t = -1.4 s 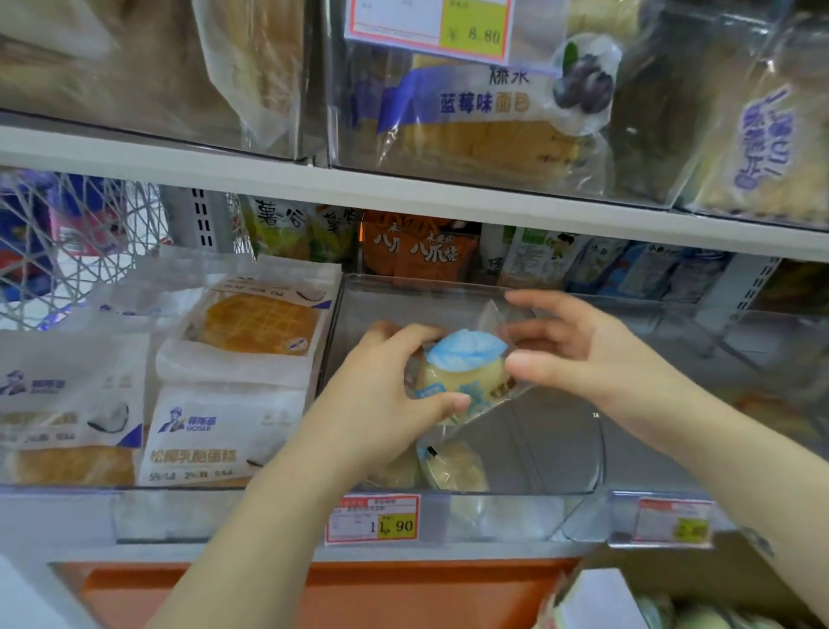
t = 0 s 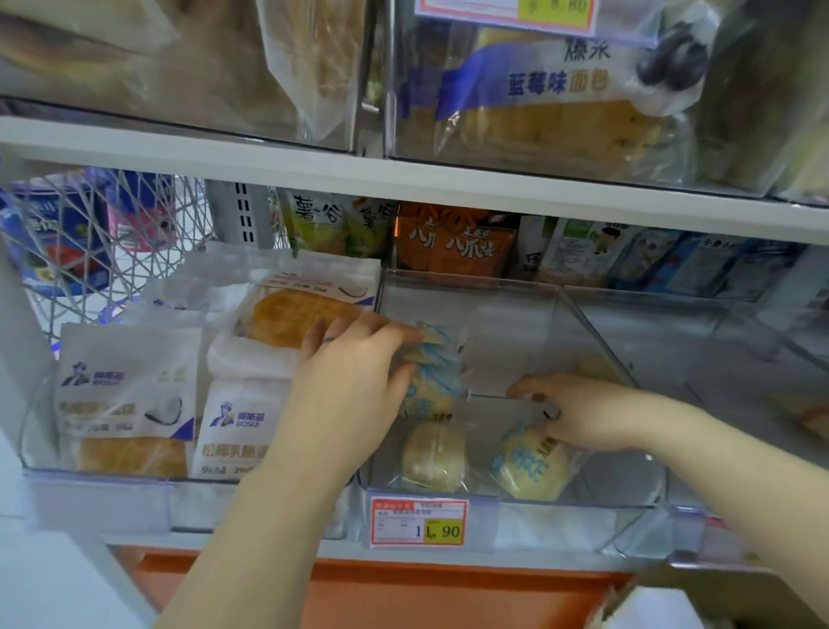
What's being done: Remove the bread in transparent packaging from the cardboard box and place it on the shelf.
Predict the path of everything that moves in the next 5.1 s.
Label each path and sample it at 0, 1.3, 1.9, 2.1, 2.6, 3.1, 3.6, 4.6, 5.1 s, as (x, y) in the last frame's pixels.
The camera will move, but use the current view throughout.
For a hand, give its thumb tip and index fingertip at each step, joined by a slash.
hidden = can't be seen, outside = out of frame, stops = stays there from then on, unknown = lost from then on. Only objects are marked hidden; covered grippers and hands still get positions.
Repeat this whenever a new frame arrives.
round bun in clear and blue wrapper: (534, 460) (406, 316) (422, 320) (419, 322) (417, 322) (417, 318) (426, 327) (419, 420) (419, 420)
round bun in clear and blue wrapper: (434, 454) (441, 456) (445, 432) (430, 431) (425, 432) (440, 438) (421, 452) stops
left hand: (406, 366)/(415, 338) (406, 334)/(372, 277) (422, 347)/(391, 283) (418, 347)/(390, 286) (412, 347)/(385, 286) (412, 345)/(381, 281) (418, 353)/(394, 287) (409, 351)/(405, 313) (823, 579)/(802, 548)
right hand: (526, 428)/(498, 393) (439, 489)/(430, 425) (474, 392)/(474, 388) (444, 387)/(457, 386) (429, 448)/(402, 374) (447, 450)/(461, 400) (456, 431)/(470, 363) (432, 473)/(438, 433) outside

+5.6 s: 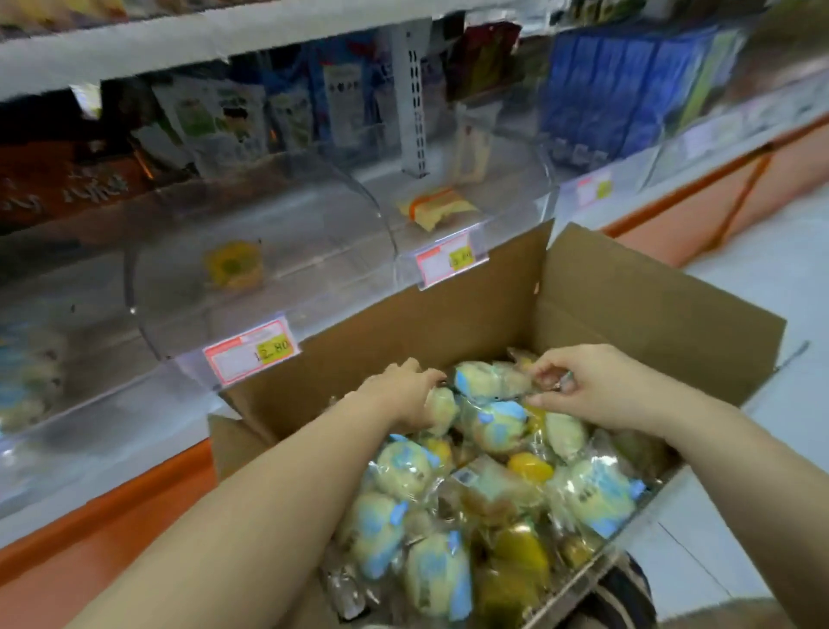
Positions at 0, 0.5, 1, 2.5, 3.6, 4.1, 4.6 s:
round bun in clear and blue wrapper: (435, 410) (446, 409) (418, 404) outside outside outside outside
round bun in clear and blue wrapper: hidden hidden hidden (48, 370) outside outside outside
round bun in clear and blue wrapper: (482, 380) (482, 380) (486, 378) (425, 233) hidden hidden (116, 352)
round bun in clear and blue wrapper: (497, 425) (497, 425) (497, 425) (383, 328) (126, 390) stops
left hand: (435, 415)/(445, 372) (448, 406)/(452, 398) (419, 389)/(427, 380) (131, 366)/(94, 329) outside outside outside
right hand: (526, 403)/(524, 380) (559, 384)/(555, 356) (500, 389)/(494, 357) (352, 334)/(396, 294) outside/(21, 302) outside outside

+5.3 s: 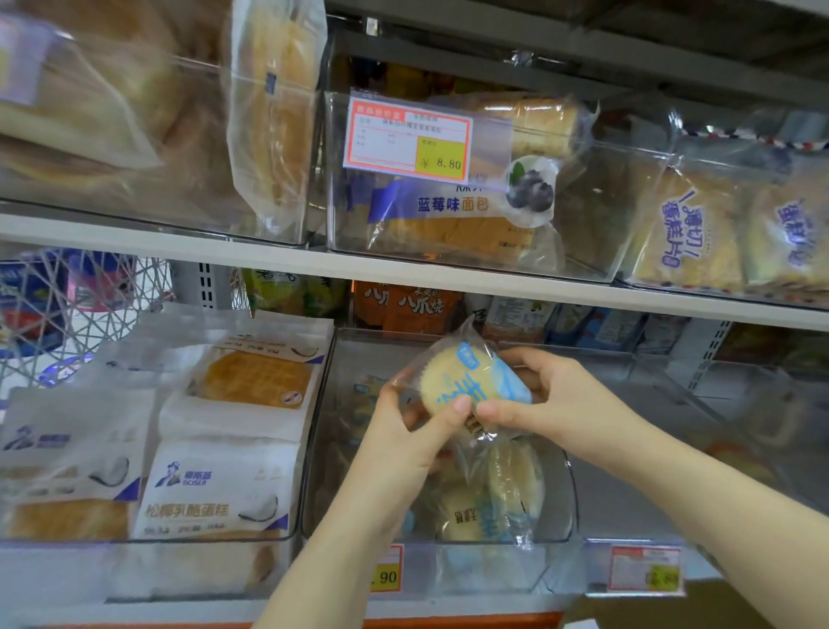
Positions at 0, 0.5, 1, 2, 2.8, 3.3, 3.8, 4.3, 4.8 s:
round bun in clear and blue wrapper: (469, 383) (432, 375) (460, 355) (445, 395) stops
round bun in clear and blue wrapper: (516, 480) (516, 480) (516, 480) (519, 455) (524, 403) (465, 402) (473, 421) stops
round bun in clear and blue wrapper: (458, 467) (458, 467) (458, 467) (458, 467) (458, 467) (458, 467) (460, 471) (475, 463) (480, 453)
left hand: (480, 392)/(428, 365) (447, 397)/(409, 331) (463, 364)/(447, 347) (482, 471)/(486, 414) (521, 409)/(504, 393) (442, 412)/(460, 372) (479, 469)/(467, 437) (473, 484)/(477, 431) (494, 469)/(492, 451)
right hand: (476, 415)/(478, 363) (475, 380)/(467, 318) (522, 416)/(510, 395) (520, 410)/(518, 395) (520, 406)/(514, 365) (523, 407)/(509, 400) (523, 407)/(511, 405) stops

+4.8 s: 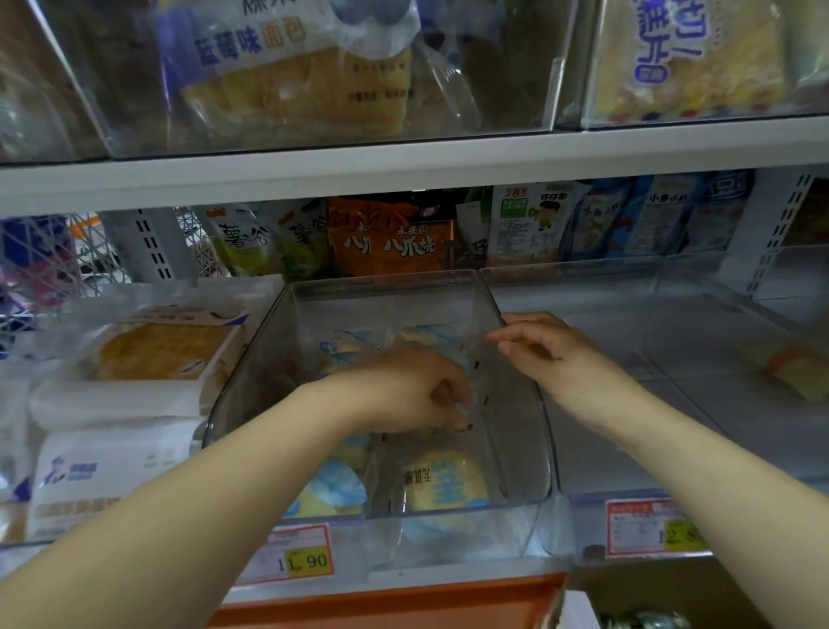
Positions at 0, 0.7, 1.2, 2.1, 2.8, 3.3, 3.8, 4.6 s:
round bun in clear and blue wrapper: (443, 482) (440, 417) (437, 389) (438, 420) (456, 440) (455, 452) (498, 488) hidden
left hand: (467, 419)/(468, 399) (468, 429)/(467, 368) (459, 376)/(433, 334) (416, 419)/(453, 360) (452, 463)/(461, 375) (465, 458)/(464, 372) outside outside
right hand: (490, 341)/(478, 341) (494, 341)/(480, 341) (439, 397)/(462, 320) (498, 392)/(489, 335) (500, 393)/(495, 328) (647, 497)/(623, 417) outside outside

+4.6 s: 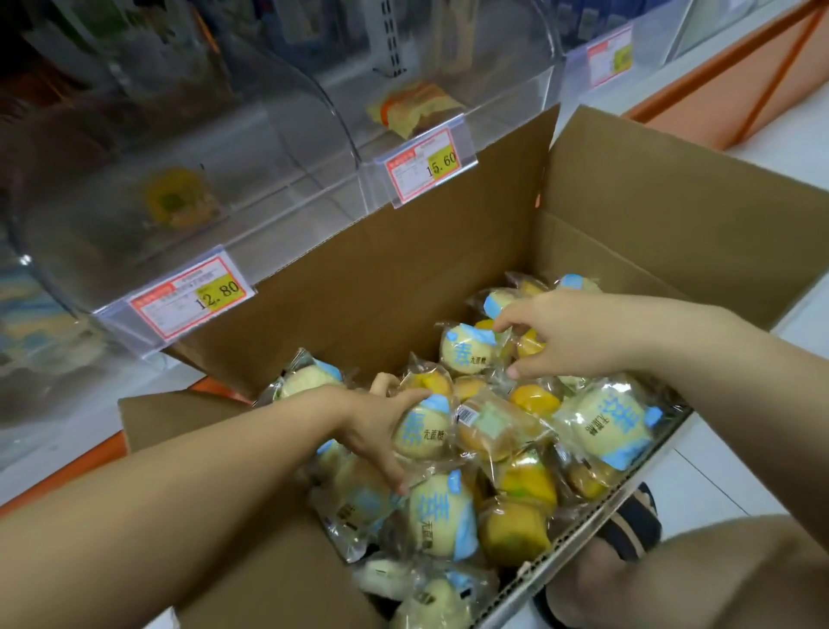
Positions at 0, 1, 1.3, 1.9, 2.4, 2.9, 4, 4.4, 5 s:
round bun in clear and blue wrapper: (424, 427) (403, 402) (407, 406) (400, 398) (402, 396) (416, 398) outside outside outside
round bun in clear and blue wrapper: (363, 488) (362, 473) (362, 474) (367, 474) (367, 465) (400, 469) outside outside outside
round bun in clear and blue wrapper: (440, 515) (440, 515) (441, 515) (457, 367) (477, 370) (482, 373) outside outside (29, 390)
left hand: (404, 490)/(430, 383) (379, 462)/(413, 367) (379, 465)/(413, 364) (386, 460)/(408, 361) (391, 444)/(398, 362) (403, 452)/(418, 371) outside outside outside
right hand: (496, 369)/(481, 320) (458, 450)/(439, 407) (448, 523)/(445, 470) (456, 379)/(472, 340) (465, 371)/(468, 334) (469, 377)/(470, 336) outside outside outside

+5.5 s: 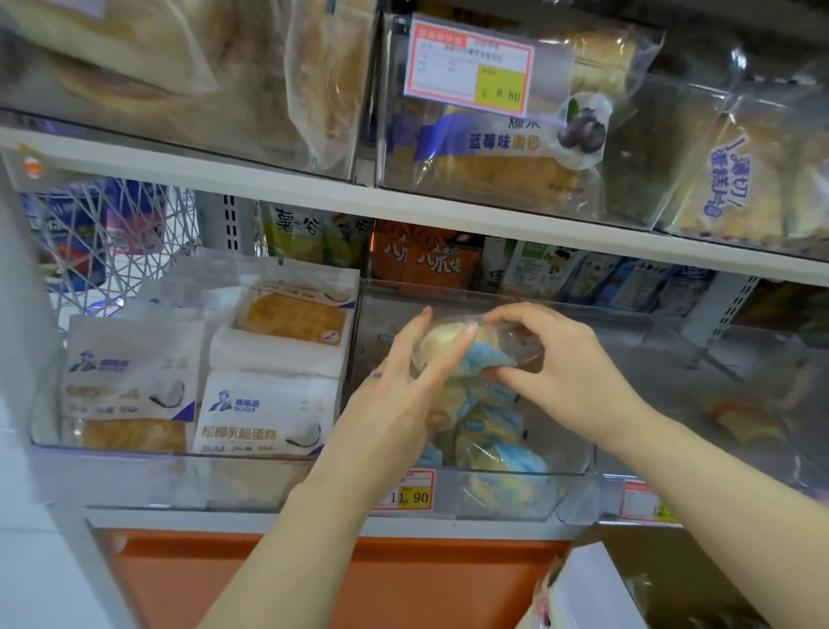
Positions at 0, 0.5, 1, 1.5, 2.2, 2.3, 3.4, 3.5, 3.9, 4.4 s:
round bun in clear and blue wrapper: (464, 349) (477, 313) (404, 316) (402, 317) hidden hidden hidden hidden hidden hidden
round bun in clear and blue wrapper: (444, 405) (384, 334) (337, 291) (354, 296) (410, 319) (401, 326) (430, 343) (430, 343) hidden hidden
left hand: (435, 419)/(469, 320) (397, 343)/(370, 294) (344, 290)/(296, 268) (356, 294)/(310, 264) (346, 345)/(343, 328) (346, 344)/(343, 328) outside/(823, 583) outside/(805, 618) outside outside
right hand: (484, 367)/(477, 314) (485, 312)/(488, 313) (419, 309)/(434, 290) (431, 303)/(435, 274) (409, 332)/(409, 291) (399, 335)/(394, 298) outside outside outside outside

